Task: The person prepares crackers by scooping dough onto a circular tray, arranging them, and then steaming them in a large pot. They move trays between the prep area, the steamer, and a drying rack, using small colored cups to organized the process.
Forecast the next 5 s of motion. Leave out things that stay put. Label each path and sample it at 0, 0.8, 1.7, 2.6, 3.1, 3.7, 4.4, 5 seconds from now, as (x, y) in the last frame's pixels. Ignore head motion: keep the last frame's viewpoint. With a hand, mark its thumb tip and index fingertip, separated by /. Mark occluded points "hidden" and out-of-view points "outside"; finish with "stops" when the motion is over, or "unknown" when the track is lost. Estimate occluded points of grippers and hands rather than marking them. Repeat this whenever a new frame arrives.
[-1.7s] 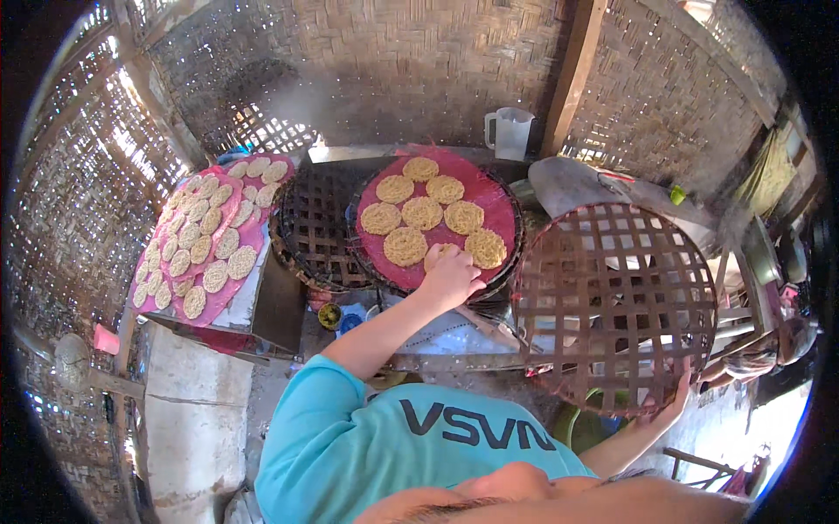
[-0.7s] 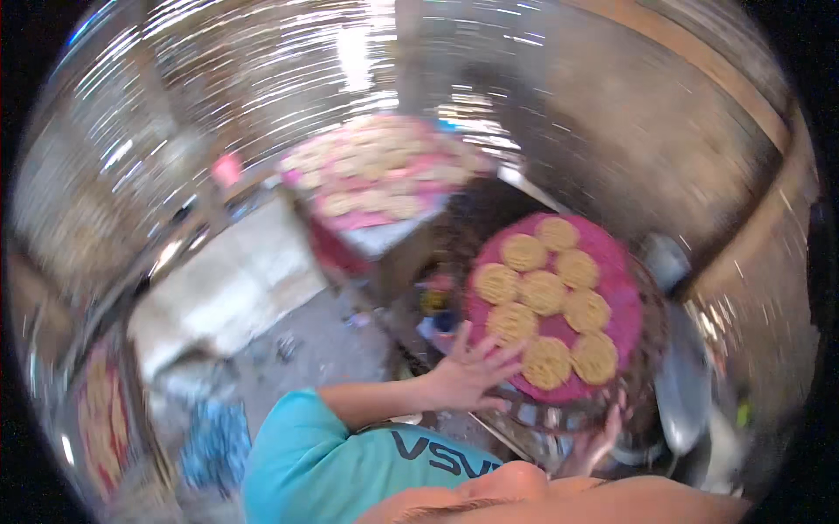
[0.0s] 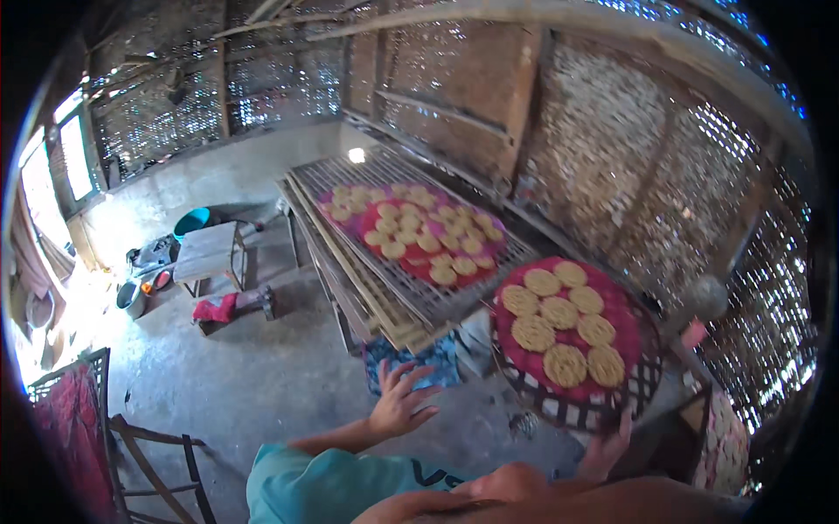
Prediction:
brown woven bamboo tray: (577, 348) (512, 279) hidden hidden hidden hidden hidden hidden
pink mesh sheet with golden crackers: (564, 321) (391, 215) hidden hidden hidden hidden hidden hidden
left hand: (439, 413)/(442, 391) (373, 346)/(372, 332) outside unknown
right hand: (629, 409)/(630, 395) (574, 317)/(570, 308) unknown

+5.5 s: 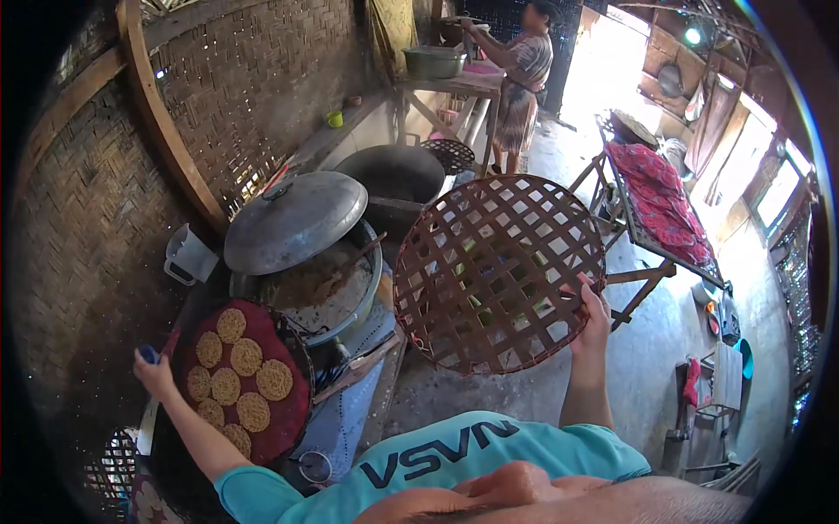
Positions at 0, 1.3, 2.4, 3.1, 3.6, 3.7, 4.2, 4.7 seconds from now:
brown woven bamboo tray: (499, 274) (454, 299) (458, 359) (310, 438) (350, 466) (357, 473) (382, 488) outside
pink mesh sheet with golden crackers: (244, 376) (244, 376) (233, 392) (248, 414) (319, 431) (323, 440) (356, 485) outside
small blue cup: (149, 355) (311, 493) (305, 499) stops
left hand: (163, 357)/(136, 349) (338, 495)/(294, 482) (305, 383)/(302, 388) (316, 396)/(311, 401) (411, 478)/(364, 481) (417, 482)/(372, 489) (469, 463)/(439, 498) (615, 523)/outside
right hand: (588, 288)/(580, 275) (556, 243)/(540, 231) (558, 261)/(537, 248) (373, 347)/(360, 341) (419, 352)/(399, 343) (418, 351)/(396, 345) (361, 355)/(344, 371) outside

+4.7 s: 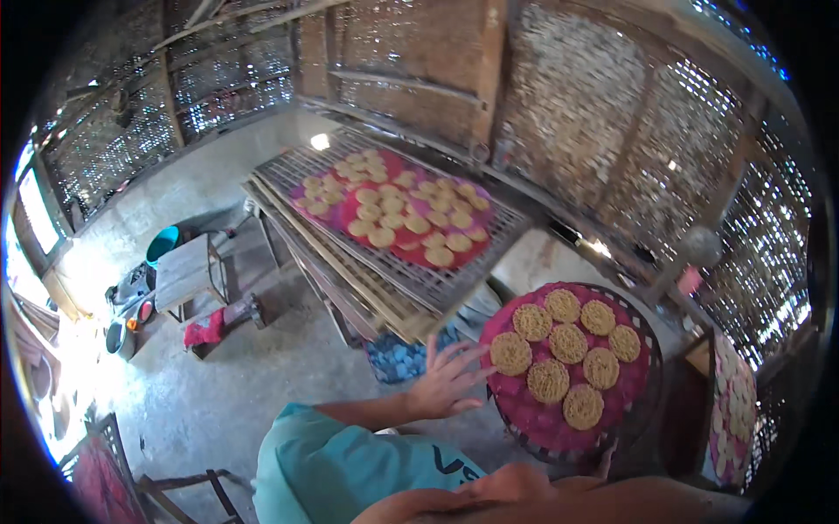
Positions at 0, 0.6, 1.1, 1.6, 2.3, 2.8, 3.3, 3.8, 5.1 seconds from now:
brown woven bamboo tray: (574, 373) (447, 189) (538, 215) (535, 253) (475, 449) (546, 505) (555, 499) (555, 499) hidden
pink mesh sheet with golden crackers: (566, 360) (440, 164) (410, 177) (410, 177) (410, 177) (410, 177) hidden hidden hidden
pink mesh sheet with pale crackers: (709, 384) (709, 384) (709, 384) (709, 384) (709, 384) (709, 384) (709, 384) (709, 384) (697, 399)
left hand: (480, 406)/(492, 369) (311, 368)/(299, 353) (373, 271)/(357, 256) (344, 258)/(334, 242) (324, 238)/(306, 232) (386, 393)/(389, 389) (491, 400)/(491, 400) (595, 453)/(599, 452) (700, 352)/(697, 346)
right hand: (608, 453)/(611, 436) (501, 210)/(502, 206) (573, 257)/(579, 252) (560, 306)/(566, 303) (438, 512)/(441, 514) outside (418, 498)/(424, 504) outside (712, 444)/(709, 451)

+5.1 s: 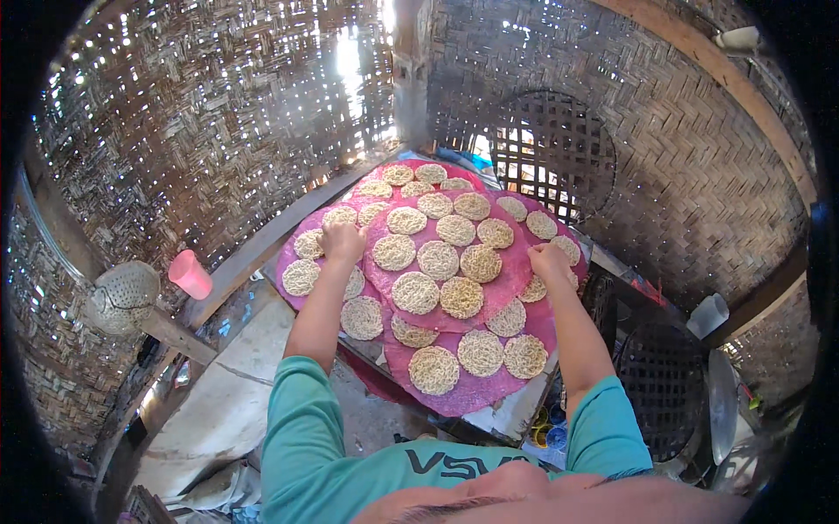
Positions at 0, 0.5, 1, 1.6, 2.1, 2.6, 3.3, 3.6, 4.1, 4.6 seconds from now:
pink mesh sheet with pale crackers: (439, 255) (442, 255) (534, 252) (665, 394) (655, 393) (654, 398) stops
small blue cup: (560, 440) (560, 440) (560, 440) (560, 440) (560, 440) (543, 433) (525, 431) (526, 429) (550, 445) (630, 455)
small yellow cup: (544, 440) (544, 440) (544, 440) (544, 440) (544, 440) hidden hidden hidden (575, 449) hidden
left hand: (366, 231)/(351, 230) (377, 219)/(370, 219) (460, 171)/(454, 165) (638, 331)/(633, 330) (611, 369)/(604, 361) (540, 442)/(534, 421) (530, 444)/(523, 422) (533, 442)/(524, 418) (564, 457)/(562, 433) (624, 477)/(644, 430)
right hand: (529, 251)/(534, 253) (524, 236)/(530, 234) (635, 241)/(636, 242) (710, 389)/(709, 388) (694, 397)/(694, 397) (694, 404)/(694, 406) (689, 410)/(690, 411) (694, 408)/(700, 401) (693, 432)/(700, 418) (636, 479)/(661, 445)

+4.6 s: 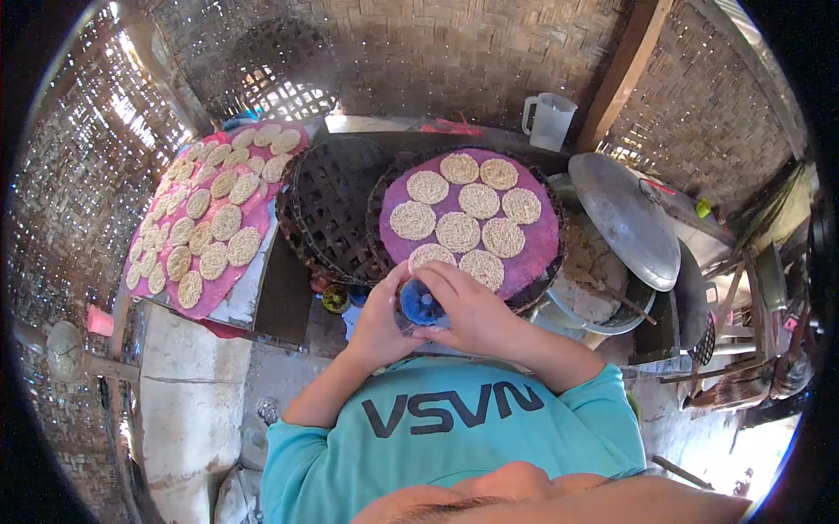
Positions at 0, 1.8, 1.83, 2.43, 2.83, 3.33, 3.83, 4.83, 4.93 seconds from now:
small blue cup: (422, 301) (451, 293) stops
small pink cup: hidden (414, 272) (413, 270) (429, 225) (433, 150) (484, 148) stops
small pink cup: hidden (409, 282) (408, 280) (414, 234) (384, 192) (374, 190) (392, 192) stops
left hand: (427, 332)/(404, 262) (421, 299)/(397, 229) (420, 297)/(395, 229) (434, 251)/(418, 187) (405, 206)/(370, 155) (391, 196)/(352, 164) (393, 209)/(374, 181) (382, 208)/(377, 205) (380, 209)/(374, 206)
right hand: (425, 330)/(421, 271) (542, 243)/(549, 224) (540, 244)/(548, 223) (427, 237)/(422, 217) (428, 167)/(427, 157) (471, 158)/(484, 143) (500, 140)/(518, 118) (563, 254)/(576, 236) (559, 255)/(572, 236)

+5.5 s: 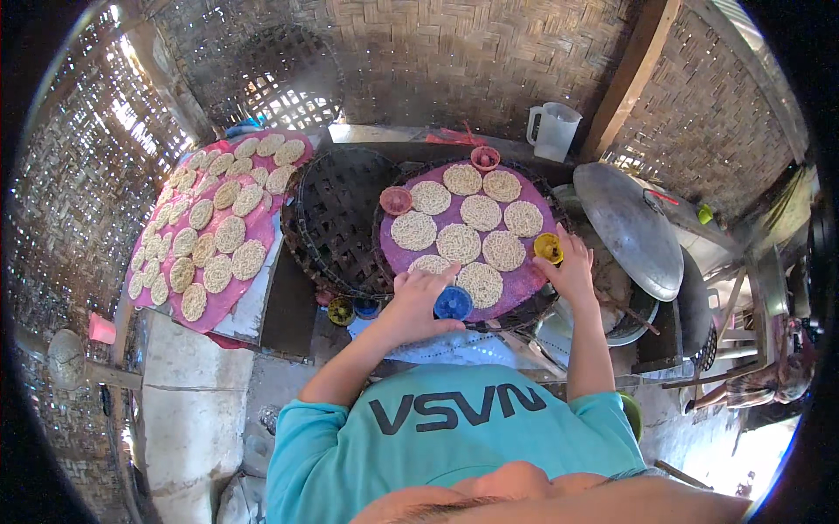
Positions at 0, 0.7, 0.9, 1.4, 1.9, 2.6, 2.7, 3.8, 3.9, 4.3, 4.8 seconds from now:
dark woven bamboo steamer tray: (347, 219) (347, 219) (347, 219) (347, 219) (347, 219) (347, 219) (347, 219) (335, 152) (309, 119) (428, 147) (479, 227)
small blue cup: (454, 304) (463, 311) (459, 303) (435, 291) (429, 292) (460, 307) stops
left hand: (459, 328)/(454, 265) (468, 331)/(464, 280) (464, 325)/(457, 268) (441, 312)/(422, 252) (436, 311)/(415, 253) (466, 333)/(465, 277) (468, 334)/(467, 277) (289, 170)/(275, 172) (259, 164)/(247, 166) (300, 170)/(295, 165) (392, 216)/(376, 210)
right hand: (539, 260)/(563, 226) (544, 256)/(572, 217) (559, 250)/(574, 228) (559, 223)/(570, 216) (553, 219)/(565, 216) (552, 214)/(558, 219) (551, 213)/(557, 218) (560, 220)/(565, 210) (555, 222)/(560, 210) (561, 210)/(577, 183) (565, 248)/(578, 230)

